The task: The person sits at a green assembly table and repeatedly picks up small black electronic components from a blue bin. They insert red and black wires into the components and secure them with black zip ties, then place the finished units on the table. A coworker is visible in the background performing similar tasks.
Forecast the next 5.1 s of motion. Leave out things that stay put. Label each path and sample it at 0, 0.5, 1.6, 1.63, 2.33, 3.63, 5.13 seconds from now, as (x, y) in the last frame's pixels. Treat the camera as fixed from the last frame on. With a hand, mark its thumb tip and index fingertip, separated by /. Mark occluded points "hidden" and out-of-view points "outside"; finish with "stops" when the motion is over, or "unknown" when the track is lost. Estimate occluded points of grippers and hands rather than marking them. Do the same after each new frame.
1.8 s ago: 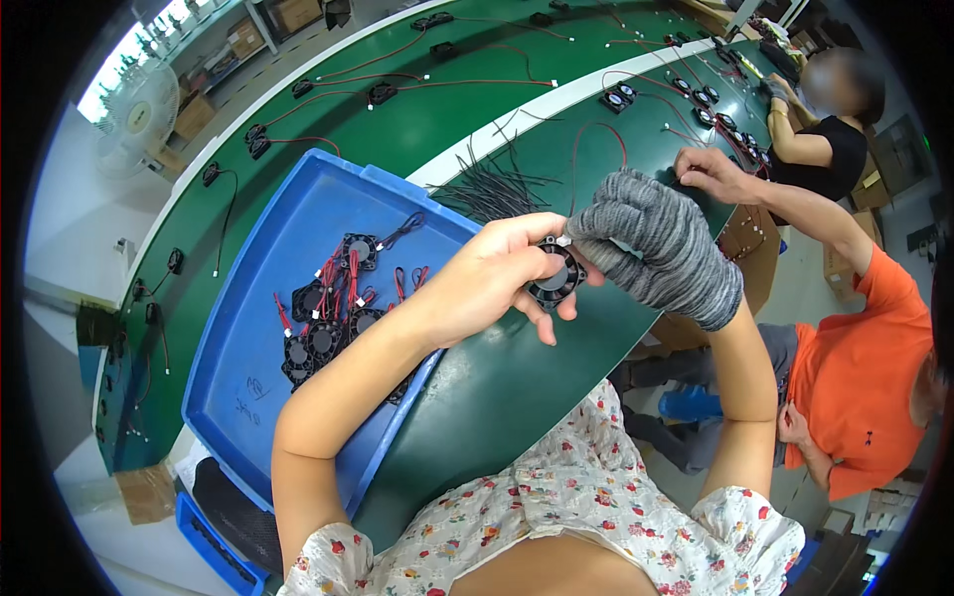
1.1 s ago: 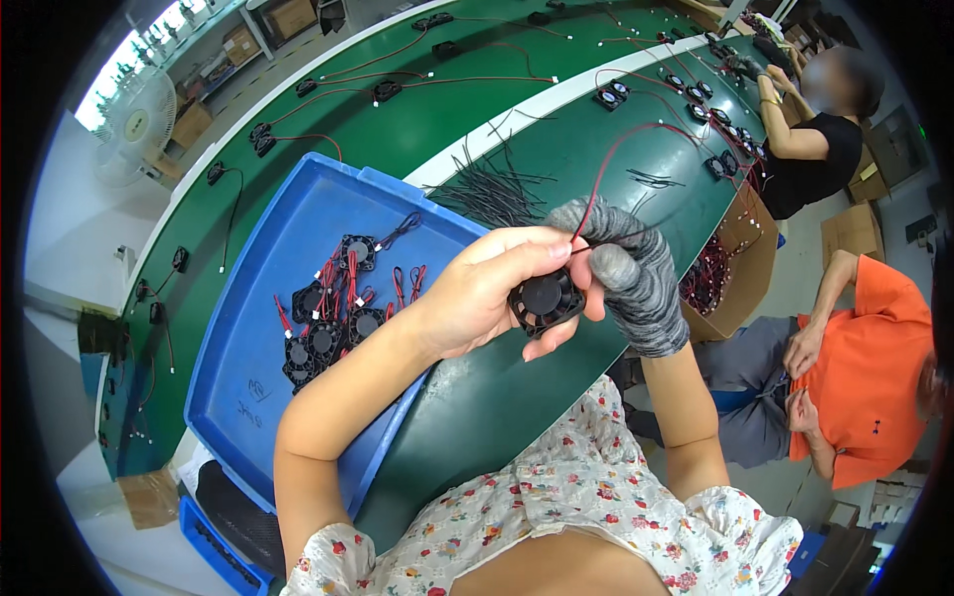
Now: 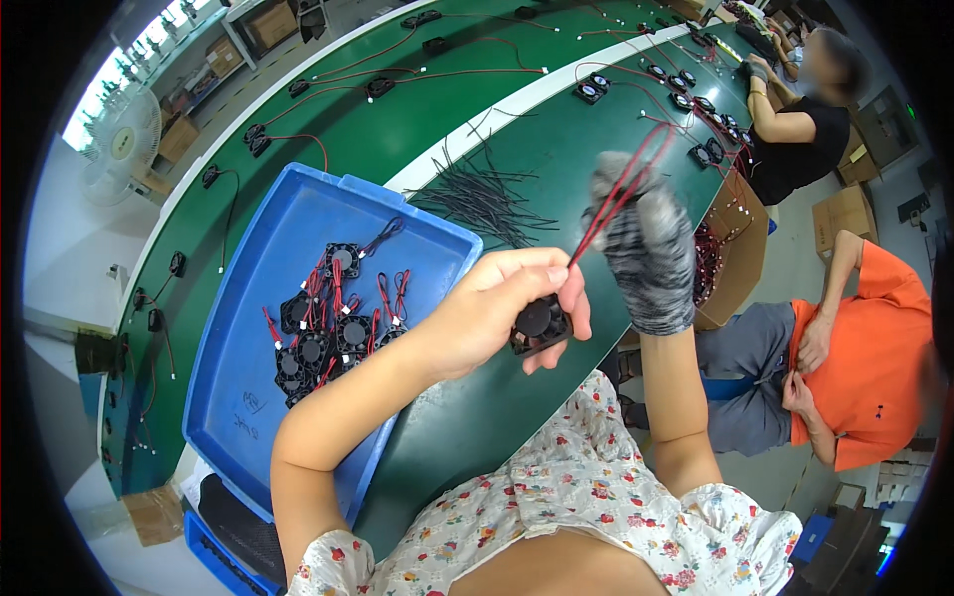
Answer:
small black fan with red and black wires: (540, 323) (547, 327) (544, 317) (546, 318) (549, 317) (563, 285) (556, 282)
black twist tie: hidden hidden hidden hidden hidden (630, 186) (581, 212)
left hand: (564, 266)/(560, 308) (564, 264)/(563, 304) (565, 264)/(596, 289) (566, 265)/(597, 291) (578, 255)/(581, 298) (581, 232)/(577, 272) (582, 217)/(589, 256)
right hand: (635, 203)/(608, 178) (578, 253)/(565, 233) (609, 262)/(574, 227) (606, 264)/(571, 228) (616, 255)/(580, 216) (646, 178)/(650, 169) (599, 211)/(583, 213)

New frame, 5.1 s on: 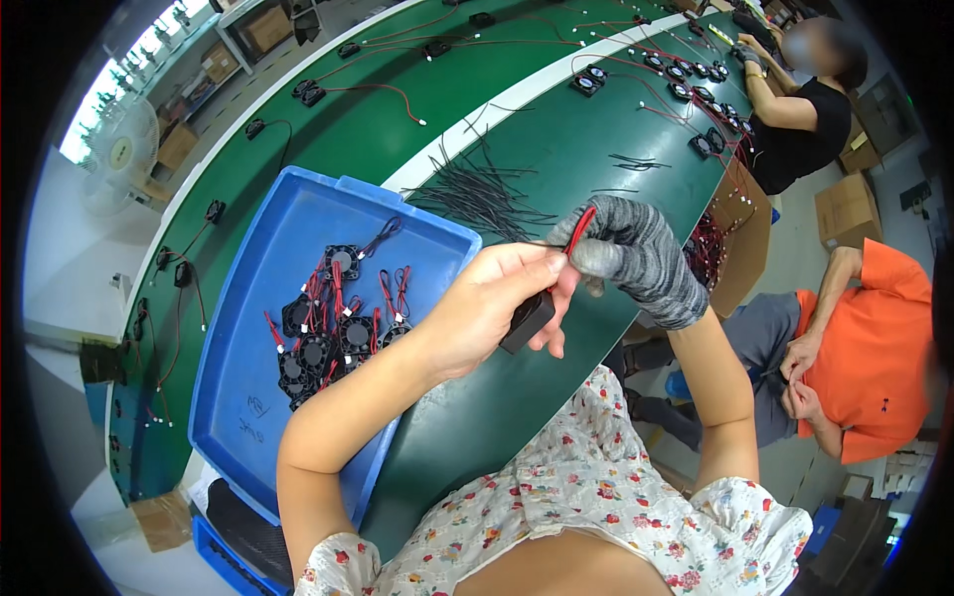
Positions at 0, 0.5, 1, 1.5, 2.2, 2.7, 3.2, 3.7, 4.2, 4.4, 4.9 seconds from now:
small black fan with red and black wires: (528, 320) (519, 313) (508, 286) (527, 281) (534, 262) (515, 245) (528, 287) (517, 262) (513, 241) (519, 262) (510, 271)
black twist tie: (558, 247) (551, 255) (542, 224) (548, 211) hidden hidden hidden (558, 205) stops
left hand: (558, 256)/(563, 295) (553, 239)/(557, 279) (529, 209)/(538, 253) (535, 211)/(545, 245) (529, 201)/(535, 189) (554, 221)/(566, 204) (552, 229)/(546, 233) (539, 206)/(535, 212) (547, 217)/(548, 214) (550, 223)/(547, 221) (537, 206)/(535, 214)
right hand: (576, 249)/(561, 247) (566, 237)/(556, 247) (554, 213)/(548, 211) (562, 223)/(562, 215) (558, 208)/(564, 180) (595, 201)/(559, 236) (561, 243)/(568, 233) (583, 184)/(565, 215) (572, 207)/(558, 240) (570, 228)/(564, 225) (577, 206)/(569, 210)

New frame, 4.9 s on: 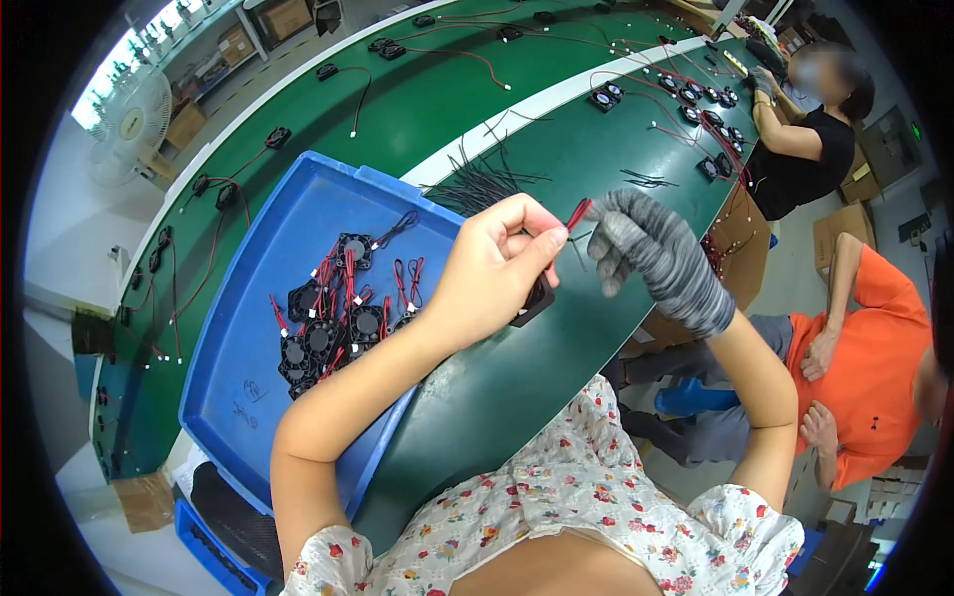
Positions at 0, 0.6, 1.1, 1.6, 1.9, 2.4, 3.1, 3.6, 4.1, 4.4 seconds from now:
small black fan with red and black wires: (534, 299) (501, 312) (529, 338) (332, 355) (318, 325) stops
small black fan with red and black wires: hidden hidden hidden hidden hidden hidden (577, 274) (508, 227) (543, 271) (536, 261)
black twist tie: (577, 241) (576, 273) hidden hidden hidden hidden hidden hidden hidden hidden
left hand: (562, 238)/(559, 245) (573, 267)/(562, 275) (571, 295)/(569, 303) (361, 294)/(355, 287) (338, 262)/(323, 254) (434, 124)/(417, 106) (591, 286)/(591, 257) (554, 236)/(547, 229) (556, 228)/(571, 249) (568, 252)/(569, 245)
right hand: (600, 240)/(592, 243) (595, 270)/(596, 227) (591, 284)/(583, 270) (695, 168)/(704, 161) (703, 169)/(703, 154) (761, 111)/(759, 97) (642, 277)/(623, 245) (805, 279)/(760, 273) (713, 147)/(678, 87) (699, 131)/(670, 90)

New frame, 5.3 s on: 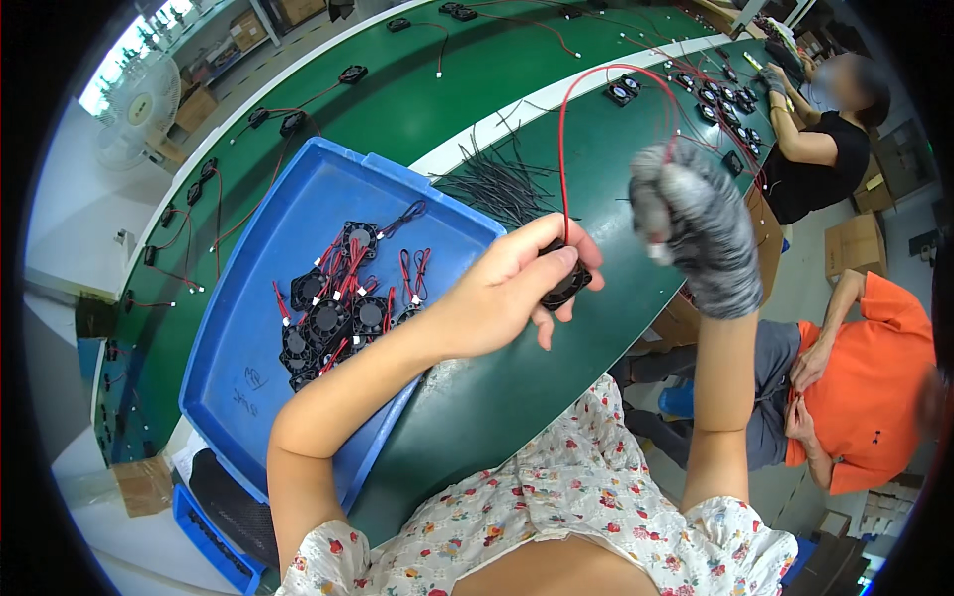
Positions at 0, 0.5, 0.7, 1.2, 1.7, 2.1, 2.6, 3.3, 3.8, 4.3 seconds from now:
small black fan with red and black wires: (562, 276) (497, 270) (518, 263) (530, 248) (538, 250) (539, 279) (551, 307) (563, 323) (572, 315) (555, 313)
left hand: (576, 249)/(591, 259) (526, 240)/(534, 263) (526, 254)/(540, 261) (539, 243)/(553, 236) (557, 244)/(552, 255) (568, 230)/(569, 266) (575, 264)/(580, 299) (587, 272)/(580, 315) (590, 280)/(581, 315) (592, 258)/(610, 308)
right hand: (667, 178)/(636, 173) (758, 205)/(751, 181) (699, 169)/(694, 142) (576, 228)/(561, 205) (576, 245)/(573, 230) (653, 173)/(630, 159) (586, 247)/(568, 233) (588, 252)/(578, 238) (666, 201)/(640, 193) (617, 275)/(593, 238)

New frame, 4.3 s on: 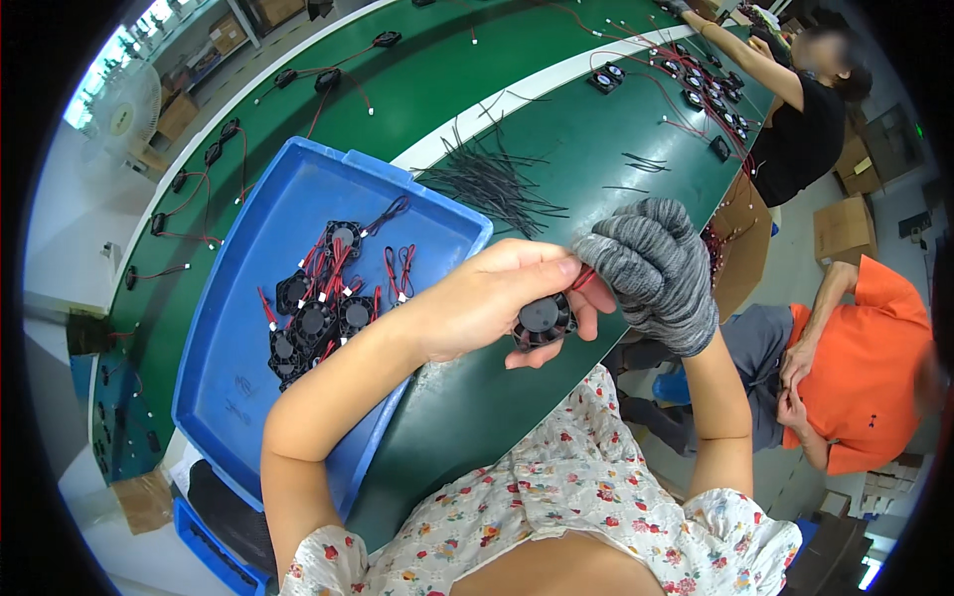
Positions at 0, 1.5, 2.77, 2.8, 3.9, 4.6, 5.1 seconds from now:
small black fan with red and black wires: (543, 317) hidden (546, 284) (545, 283) (550, 304) (528, 308) (526, 284)
black twist tie: hidden hidden (637, 162) (636, 162) (549, 228) (579, 229) (558, 213)
left hand: (580, 262)/(599, 311) (584, 284)/(566, 309) (565, 226)/(557, 269) (564, 225)/(556, 266) (573, 224)/(564, 277) (571, 225)/(564, 276) (545, 201)/(550, 254)
right hand: (607, 274)/(581, 239) (606, 241)/(603, 249) (655, 172)/(658, 162) (654, 171)/(657, 161) (596, 218)/(561, 212) (586, 224)/(558, 226) (575, 226)/(577, 219)

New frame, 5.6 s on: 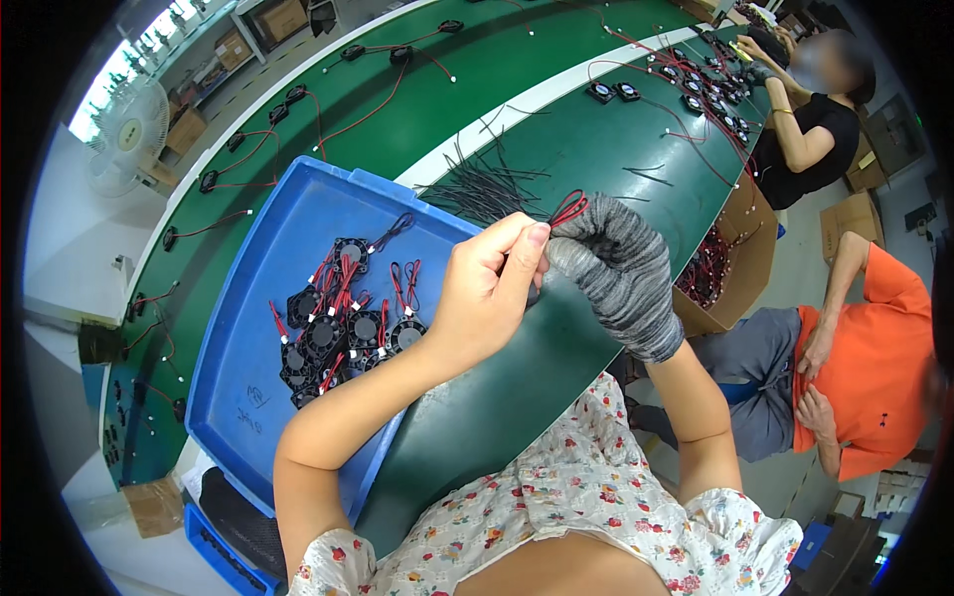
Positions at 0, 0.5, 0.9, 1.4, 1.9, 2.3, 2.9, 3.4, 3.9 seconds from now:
small black fan with red and black wires: (529, 294) (529, 294) (521, 283) (539, 311) (517, 310) (524, 308) (485, 331) (513, 299) (513, 324)
left hand: (544, 228)/(543, 264) (535, 227)/(536, 231) (547, 245)/(548, 236) (556, 262)/(544, 266) (541, 249)/(535, 262) (546, 272)/(544, 265) (540, 280)/(533, 295) (526, 244)/(524, 252) (537, 249)/(540, 261)
right hand: (555, 254)/(561, 240) (556, 246)/(560, 221) (585, 234)/(558, 279) (563, 277)/(566, 268) (562, 282)/(550, 272) (572, 260)/(556, 293) (559, 314)/(563, 300) (548, 253)/(549, 258) (564, 266)/(566, 250)

